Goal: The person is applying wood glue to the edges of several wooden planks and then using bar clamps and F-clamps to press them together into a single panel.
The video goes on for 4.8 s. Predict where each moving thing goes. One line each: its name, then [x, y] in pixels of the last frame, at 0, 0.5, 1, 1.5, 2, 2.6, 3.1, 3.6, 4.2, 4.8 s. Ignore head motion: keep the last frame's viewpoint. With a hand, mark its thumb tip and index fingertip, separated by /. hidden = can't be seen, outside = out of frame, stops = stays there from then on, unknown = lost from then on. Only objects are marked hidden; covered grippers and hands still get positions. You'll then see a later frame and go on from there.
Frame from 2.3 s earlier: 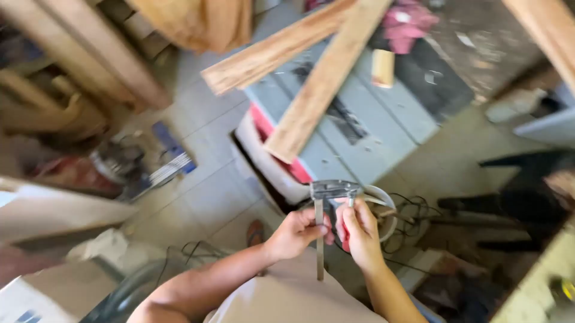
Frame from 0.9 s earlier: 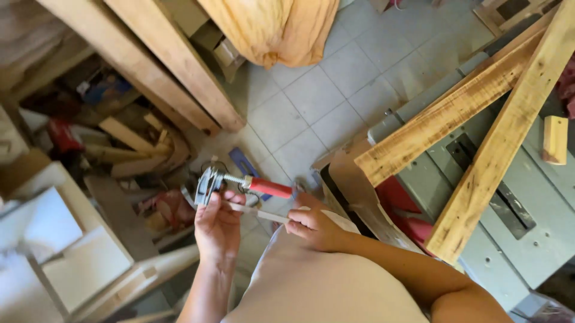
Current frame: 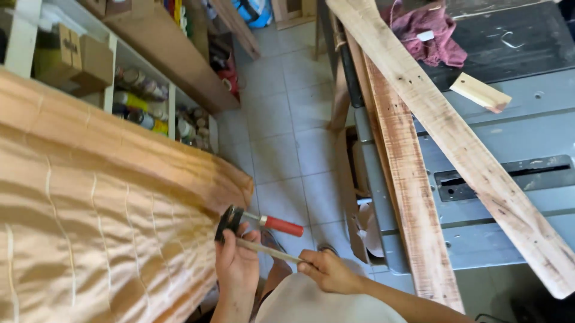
red-handled F-clamp: [255, 233] [189, 140] [218, 17] outside outside outside outside [321, 2] [322, 8] [321, 11]
left hand: [227, 233]/[233, 225] [163, 129]/[169, 127] outside outside outside outside outside outside/[321, 3] [316, 2]/[319, 7] [316, 5]/[319, 8]
right hand: [299, 265]/[305, 273] [217, 179]/[217, 185] [237, 59]/[237, 66] outside outside outside outside outside [303, 3]/[299, 4] [292, 26]/[294, 38]

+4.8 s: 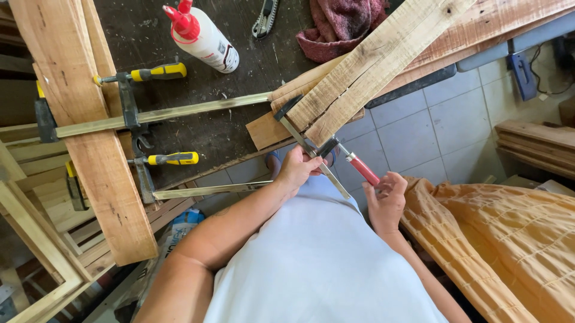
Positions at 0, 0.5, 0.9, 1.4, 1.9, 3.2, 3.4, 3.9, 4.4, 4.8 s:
right hand: [366, 183]/[390, 175] [371, 174]/[357, 179] [344, 190]/[339, 189] [346, 191]/[340, 191] [343, 191]/[337, 191] [355, 191]/[349, 197] [360, 189]/[377, 179] [378, 174]/[360, 184] [361, 178]/[365, 173] [358, 176]/[359, 173]

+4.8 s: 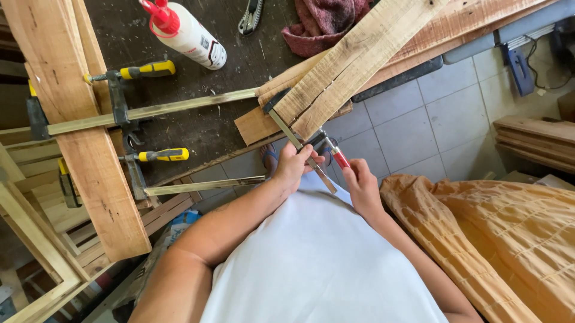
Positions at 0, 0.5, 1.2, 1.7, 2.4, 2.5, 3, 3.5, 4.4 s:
left hand: [309, 146]/[307, 144] [310, 143]/[308, 144] [309, 147]/[308, 146] [311, 146]/[309, 146] [309, 122]/[315, 140] [308, 122]/[313, 142] [315, 126]/[320, 134] [314, 128]/[320, 135] [313, 121]/[320, 133]
right hand: [345, 169]/[347, 166] [343, 170]/[349, 160] [343, 158]/[336, 159] [336, 160]/[342, 151] [335, 161]/[343, 147] [335, 162]/[343, 147] [336, 162]/[343, 146] [338, 160]/[343, 146] [347, 145]/[337, 158]

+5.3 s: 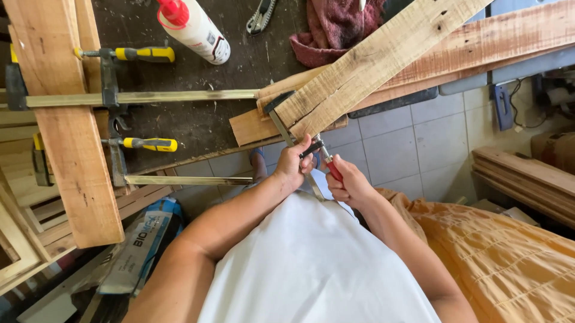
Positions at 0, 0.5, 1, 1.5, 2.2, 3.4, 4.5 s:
red-handled F-clamp: [311, 147] [311, 149] [312, 147] [312, 147] [312, 147] [309, 144] [288, 131]
left hand: [308, 131]/[314, 144] [309, 131]/[315, 144] [309, 130]/[316, 145] [309, 130]/[316, 144] [310, 130]/[315, 143] [307, 128]/[312, 142] [326, 183]/[310, 170]
right hand: [337, 154]/[323, 167] [331, 160]/[326, 171] [328, 163]/[335, 171] [328, 161]/[333, 173] [328, 163]/[333, 172] [331, 151]/[323, 168] [270, 68]/[269, 62]

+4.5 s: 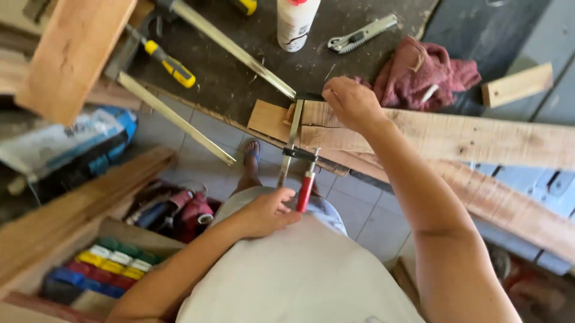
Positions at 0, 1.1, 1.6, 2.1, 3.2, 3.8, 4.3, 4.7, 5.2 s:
left hand: [302, 220]/[293, 197] [322, 178]/[309, 194] [313, 173]/[318, 192] [318, 175]/[303, 191] [316, 177]/[301, 189] [318, 179]/[313, 194] [325, 180]/[309, 191] [285, 189]/[268, 185] [281, 190]/[278, 201]
right hand: [325, 93]/[326, 87] [315, 99]/[320, 102] [326, 101]/[320, 103] [320, 98]/[317, 98] [320, 99]/[316, 98] [320, 98]/[316, 97] [320, 99]/[317, 98] [339, 117]/[341, 117] [300, 165]/[299, 186]

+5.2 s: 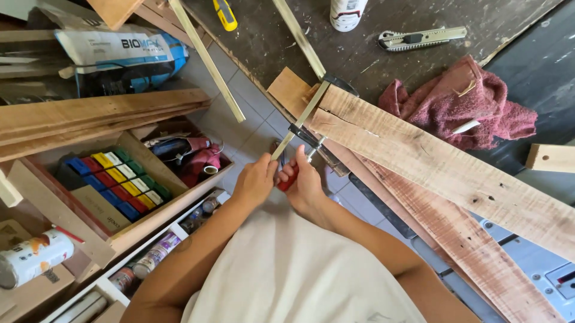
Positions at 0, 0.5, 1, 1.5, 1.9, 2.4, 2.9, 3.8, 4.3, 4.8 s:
left hand: [275, 162]/[269, 171] [277, 162]/[270, 171] [277, 167]/[266, 161] [310, 178]/[301, 180] [311, 157]/[305, 175] [317, 161]/[299, 177] [317, 163]/[298, 169] [320, 165]/[301, 175] [317, 165]/[300, 168] [299, 184]/[290, 193]
right hand: [302, 145]/[292, 164] [297, 145]/[299, 169] [311, 177]/[312, 172] [354, 92]/[355, 92] [352, 96]/[355, 99] [352, 92]/[357, 97] [353, 93]/[358, 98] [354, 92]/[357, 95] [353, 93]/[357, 95] [358, 90]/[364, 91]

